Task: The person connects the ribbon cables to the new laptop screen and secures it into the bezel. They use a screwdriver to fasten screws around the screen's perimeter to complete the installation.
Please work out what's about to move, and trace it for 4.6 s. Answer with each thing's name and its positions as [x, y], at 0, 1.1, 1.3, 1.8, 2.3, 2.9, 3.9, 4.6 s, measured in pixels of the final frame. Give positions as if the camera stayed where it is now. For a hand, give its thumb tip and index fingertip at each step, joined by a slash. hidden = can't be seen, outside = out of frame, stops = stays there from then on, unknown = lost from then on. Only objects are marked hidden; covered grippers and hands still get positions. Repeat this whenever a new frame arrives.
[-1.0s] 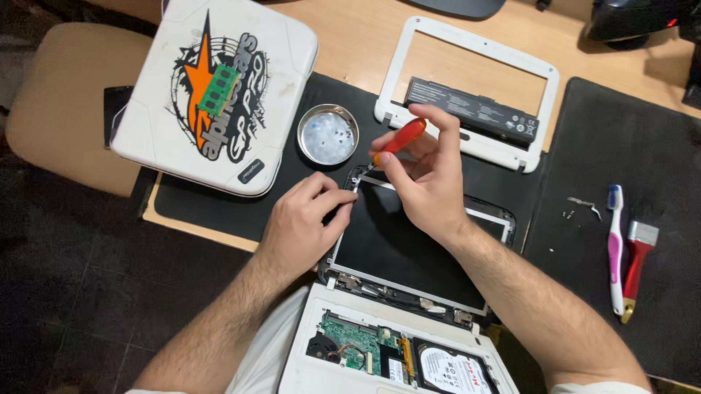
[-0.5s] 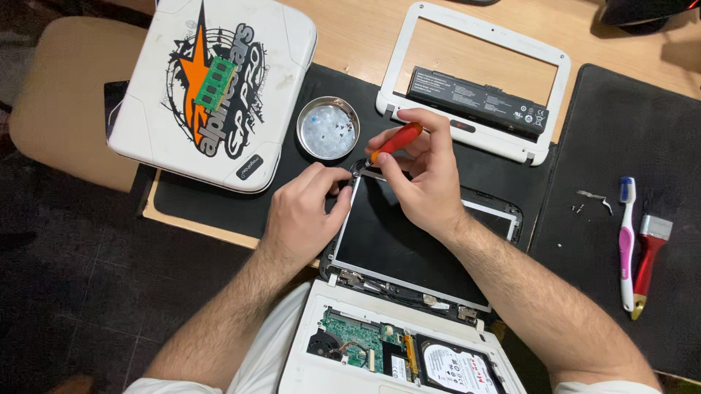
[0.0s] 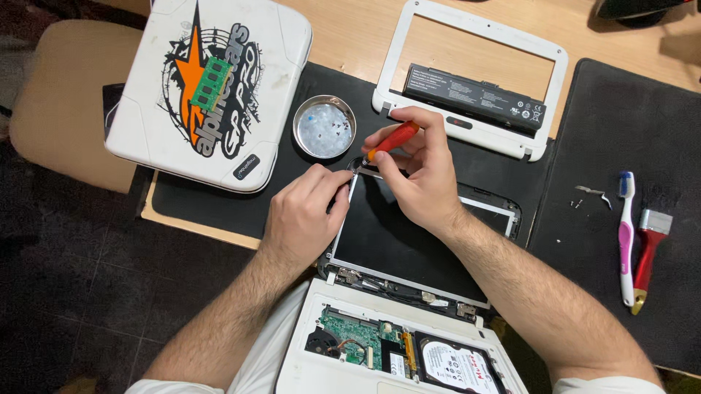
red and orange screwdriver: [389, 142] [390, 141] [390, 141] [390, 141] [393, 140] [392, 140] [374, 151] [350, 151]
right hand: [378, 153]/[394, 114] [379, 152]/[394, 113] [380, 152]/[393, 113] [380, 154]/[392, 114] [381, 152]/[399, 110] [380, 152]/[401, 110] [370, 163]/[379, 130] [343, 160]/[334, 129]

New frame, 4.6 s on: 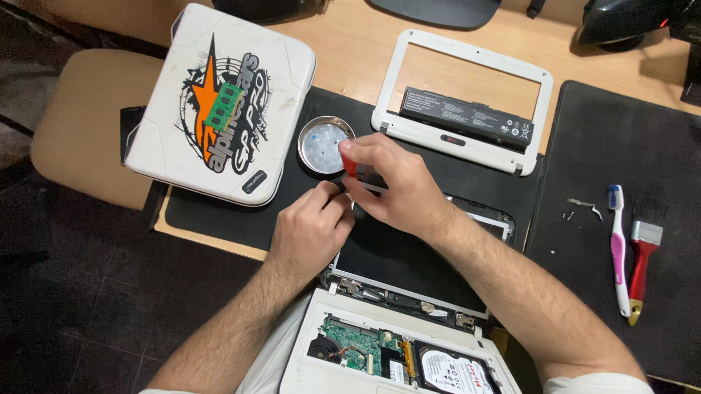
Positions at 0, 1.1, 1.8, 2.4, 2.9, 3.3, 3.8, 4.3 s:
red and orange screwdriver: [350, 167] [359, 163] [351, 176] [352, 171] [352, 167] [490, 186] [630, 261] [598, 263]
tiny silver screw: [552, 252] [552, 252] [552, 252] [552, 252] [552, 252] [552, 252] [552, 252] [518, 265]
left hand: [346, 201]/[349, 199] [343, 202]/[351, 199] [343, 204]/[349, 199] [343, 204]/[351, 198] [343, 203]/[350, 196] [350, 201]/[362, 190] [355, 204]/[361, 192] [455, 250]/[463, 245]
right hand: [344, 175]/[336, 147] [352, 169]/[351, 144] [348, 182]/[343, 162] [349, 180]/[346, 156] [347, 178]/[349, 151] [465, 199]/[516, 161] [610, 254]/[680, 265] [587, 258]/[656, 260]

